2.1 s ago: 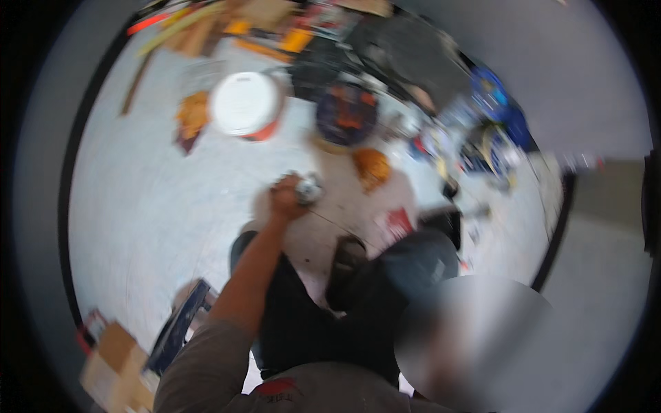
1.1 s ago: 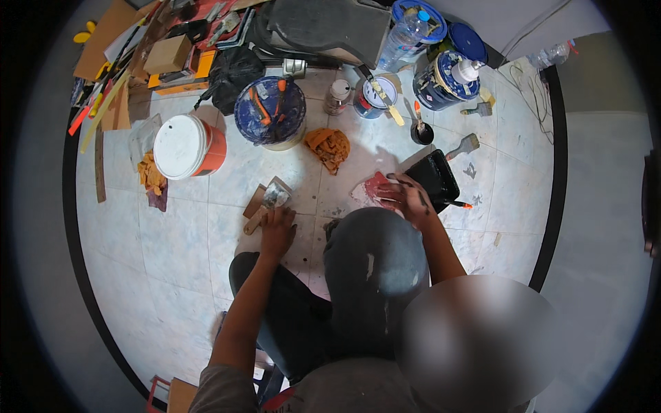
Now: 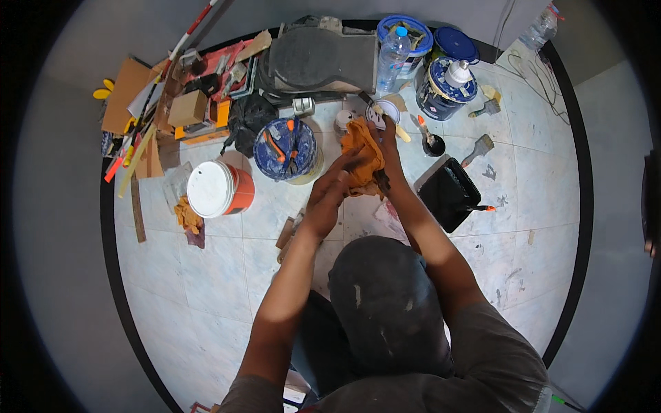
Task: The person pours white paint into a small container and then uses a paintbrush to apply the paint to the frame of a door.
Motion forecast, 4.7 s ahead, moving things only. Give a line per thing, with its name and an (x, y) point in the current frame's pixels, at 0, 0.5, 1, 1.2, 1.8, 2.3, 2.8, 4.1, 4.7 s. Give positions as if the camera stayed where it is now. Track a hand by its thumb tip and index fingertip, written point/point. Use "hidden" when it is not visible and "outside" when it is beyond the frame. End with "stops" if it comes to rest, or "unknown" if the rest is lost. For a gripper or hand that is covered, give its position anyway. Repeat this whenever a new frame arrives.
white round bucket lid: (210, 189) (210, 189) (210, 189) (210, 189) (210, 189) (210, 189) (210, 189) (213, 186) (196, 206)
stained orange rag: (362, 155) (329, 109) (374, 120) (418, 119) (409, 124) (362, 97) (308, 142) (352, 192) (352, 192)
left hand: (346, 172)/(355, 151) (335, 98)/(339, 117) (455, 188)/(451, 151) (485, 172)/(489, 101) (476, 180)/(477, 109) (399, 102)/(396, 70) (310, 121)/(348, 133) (239, 206)/(195, 173) (212, 210)/(185, 208)
right hand: (366, 125)/(380, 116) (331, 69)/(442, 17) (463, 75)/(375, 53) (438, 106)/(423, 71) (415, 84)/(460, 66) (441, 104)/(438, 70) (332, 172)/(404, 88) (373, 210)/(370, 169) (379, 173)/(371, 135)

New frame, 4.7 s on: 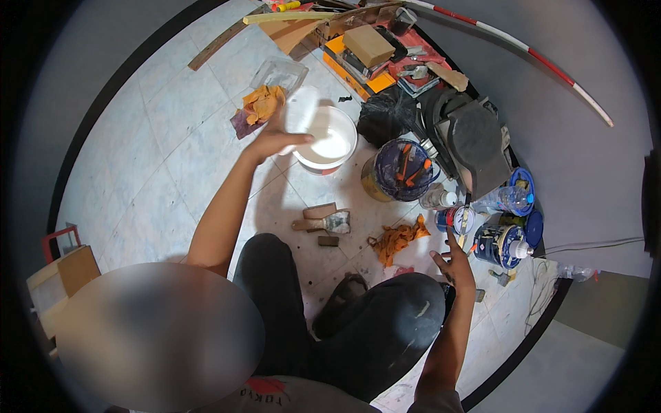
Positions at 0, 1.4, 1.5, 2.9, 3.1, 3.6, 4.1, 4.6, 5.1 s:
orange paint bucket: (325, 139) (325, 139) (325, 139) (321, 141) (313, 143) (310, 114) hidden hidden hidden
white round bucket lid: (299, 117) (238, 189) stops
clear plastic container: (279, 75) (279, 75) (279, 75) (261, 175) (266, 185) (281, 180) (369, 226) (476, 341) (413, 361)
yellow-orange rag with maroon scrap: (260, 105) (226, 129) (223, 124) (231, 118) stops
left hand: (310, 139)/(278, 101) (242, 144)/(231, 136) (245, 130)/(234, 131) (241, 211)/(241, 215) (245, 215)/(243, 211) (264, 207)/(264, 193) (295, 259)/(319, 220) (360, 407)/(398, 326) (321, 396)/(339, 335)
right hand: (432, 255)/(451, 227) (419, 289)/(429, 275) (419, 292)/(429, 277) (351, 128)/(353, 134) (342, 129)/(345, 135) (343, 111)/(356, 98) unknown

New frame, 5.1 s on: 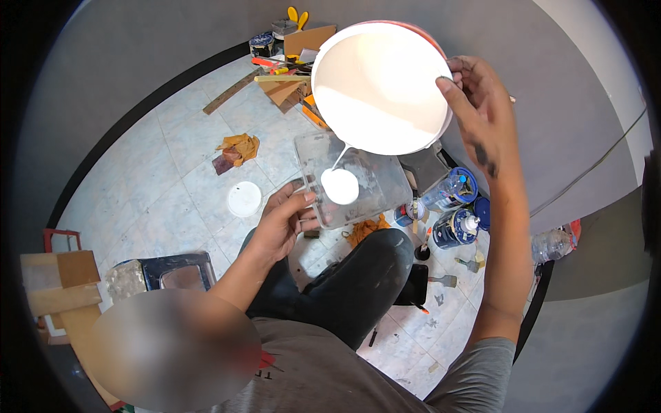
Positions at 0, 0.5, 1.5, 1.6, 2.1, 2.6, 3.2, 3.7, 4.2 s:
orange paint bucket: (381, 88) (382, 77) (308, 158) (309, 163) (311, 169) stops
clear plastic container: (352, 180) (343, 186) (247, 163) (246, 165) (262, 172) (264, 188) (274, 188) (297, 166) (313, 169)
small dark green sponge block: (311, 233) (311, 233) (311, 233) (311, 233) (311, 233) (321, 236) (331, 238) (340, 240) (340, 240)
left hand: (311, 193)/(318, 183) (303, 207)/(312, 188) (239, 194)/(231, 189) (239, 195)/(230, 192) (247, 199)/(248, 199) (245, 215)/(247, 211) (252, 209)/(258, 207) (269, 184)/(274, 180) (282, 180)/(294, 177)
right hand: (439, 82)/(445, 67) (431, 40)/(430, 50) (323, 160)/(331, 162) (324, 168)/(330, 171) (337, 227)/(334, 227) (314, 238)/(324, 242) (324, 226)/(344, 229) (410, 205)/(418, 197) (436, 311)/(435, 311)

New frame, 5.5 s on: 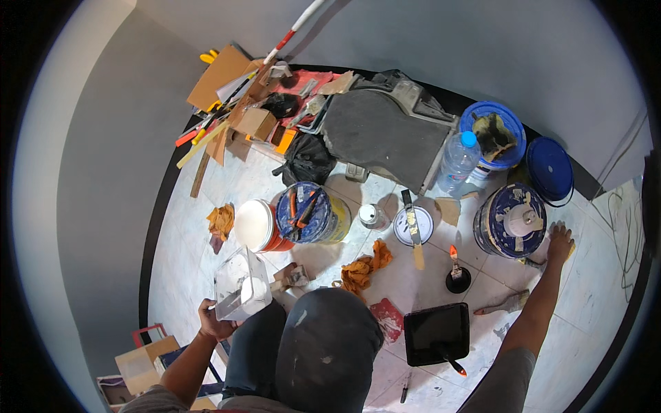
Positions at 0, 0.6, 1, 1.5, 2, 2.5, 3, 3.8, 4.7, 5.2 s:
clear plastic container: (243, 284) (138, 256) hidden hidden hidden hidden hidden hidden hidden hidden
wide paintbrush with yellow bristles and orange-tipped handle: (569, 248) (588, 352) hidden hidden hidden hidden hidden hidden hidden hidden
left hand: (212, 300)/(236, 293) (117, 312)/(137, 264) unknown

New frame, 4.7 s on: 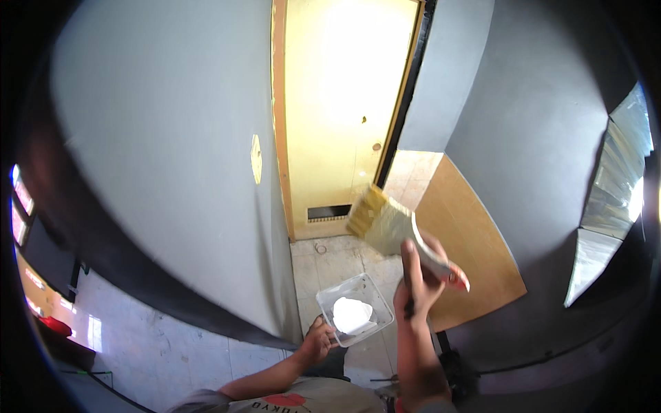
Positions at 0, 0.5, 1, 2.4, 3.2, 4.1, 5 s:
clear plastic container: (354, 309) (332, 246) (313, 192) (314, 180) (312, 181) (318, 180) (320, 181)
wide paintbrush with yellow bristles and orange-tipped handle: (398, 232) (341, 54) (304, 5) (287, 12) (287, 14) (287, 24) outside
left hand: (331, 329)/(334, 318) (322, 269)/(320, 253) (312, 207)/(304, 203) (309, 195)/(304, 191) (308, 195)/(304, 194) (313, 195)/(309, 193) (315, 196)/(311, 193)
right hand: (409, 246)/(412, 234) (346, 54)/(347, 53) (304, 4)/(306, 6) (295, 18)/(290, 15) (297, 16)/(291, 14) (291, 26)/(290, 23) (291, 5)/(290, 1)

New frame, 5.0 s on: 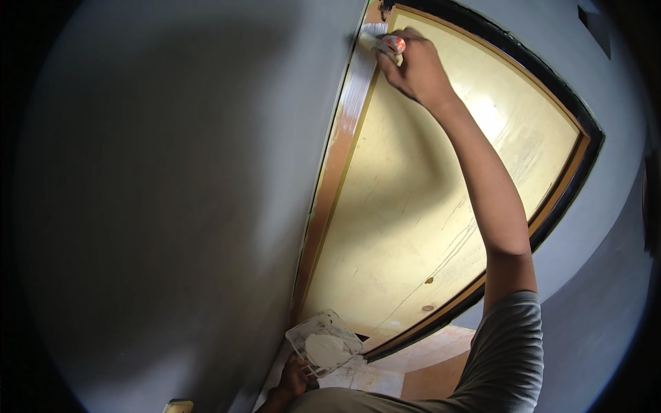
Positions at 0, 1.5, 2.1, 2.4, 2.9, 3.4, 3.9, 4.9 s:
wide paintbrush with yellow bristles and orange-tipped handle: (380, 43) (388, 8) (386, 10) (391, 17) (412, 33) (344, 128) (340, 150) (343, 141)
right hand: (382, 57)/(383, 48) (383, 13)/(399, 13) (382, 14)/(401, 19) (382, 19)/(395, 28) (403, 33)/(415, 39) (352, 134)/(345, 122) (356, 167)/(345, 154) (350, 151)/(351, 142)

